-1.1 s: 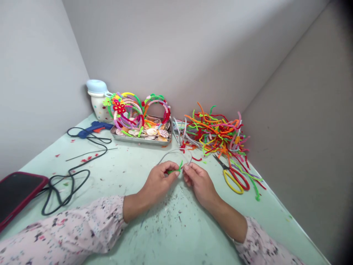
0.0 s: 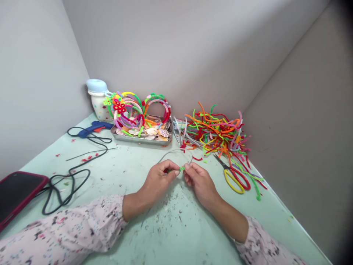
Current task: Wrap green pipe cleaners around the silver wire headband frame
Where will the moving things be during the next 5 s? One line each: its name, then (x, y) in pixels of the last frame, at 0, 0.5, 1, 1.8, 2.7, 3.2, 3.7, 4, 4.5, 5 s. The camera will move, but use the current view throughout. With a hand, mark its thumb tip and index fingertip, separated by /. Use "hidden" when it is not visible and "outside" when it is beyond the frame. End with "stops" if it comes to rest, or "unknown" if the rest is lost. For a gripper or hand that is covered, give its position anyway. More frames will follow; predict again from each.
right hand: (185, 165)/(186, 175) (186, 164)/(186, 173) (185, 164)/(187, 174) (185, 166)/(183, 171) (183, 174)/(181, 173) stops

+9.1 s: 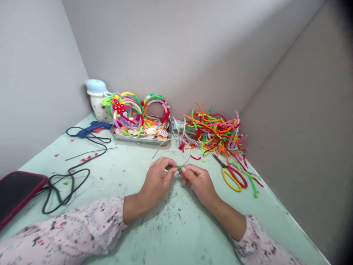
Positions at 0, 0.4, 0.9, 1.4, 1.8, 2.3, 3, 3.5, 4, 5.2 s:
left hand: (175, 168)/(177, 169) (176, 170)/(177, 171) (177, 171)/(179, 172) (178, 170)/(179, 172) (177, 171)/(179, 173) (179, 173)/(180, 175) (180, 175)/(182, 175) (180, 174)/(182, 176) (179, 175)/(180, 177) (177, 174)/(179, 174)
right hand: (182, 168)/(179, 173) (182, 169)/(181, 174) (183, 169)/(181, 175) (183, 169)/(182, 173) (182, 169)/(183, 174) (183, 169)/(185, 174) stops

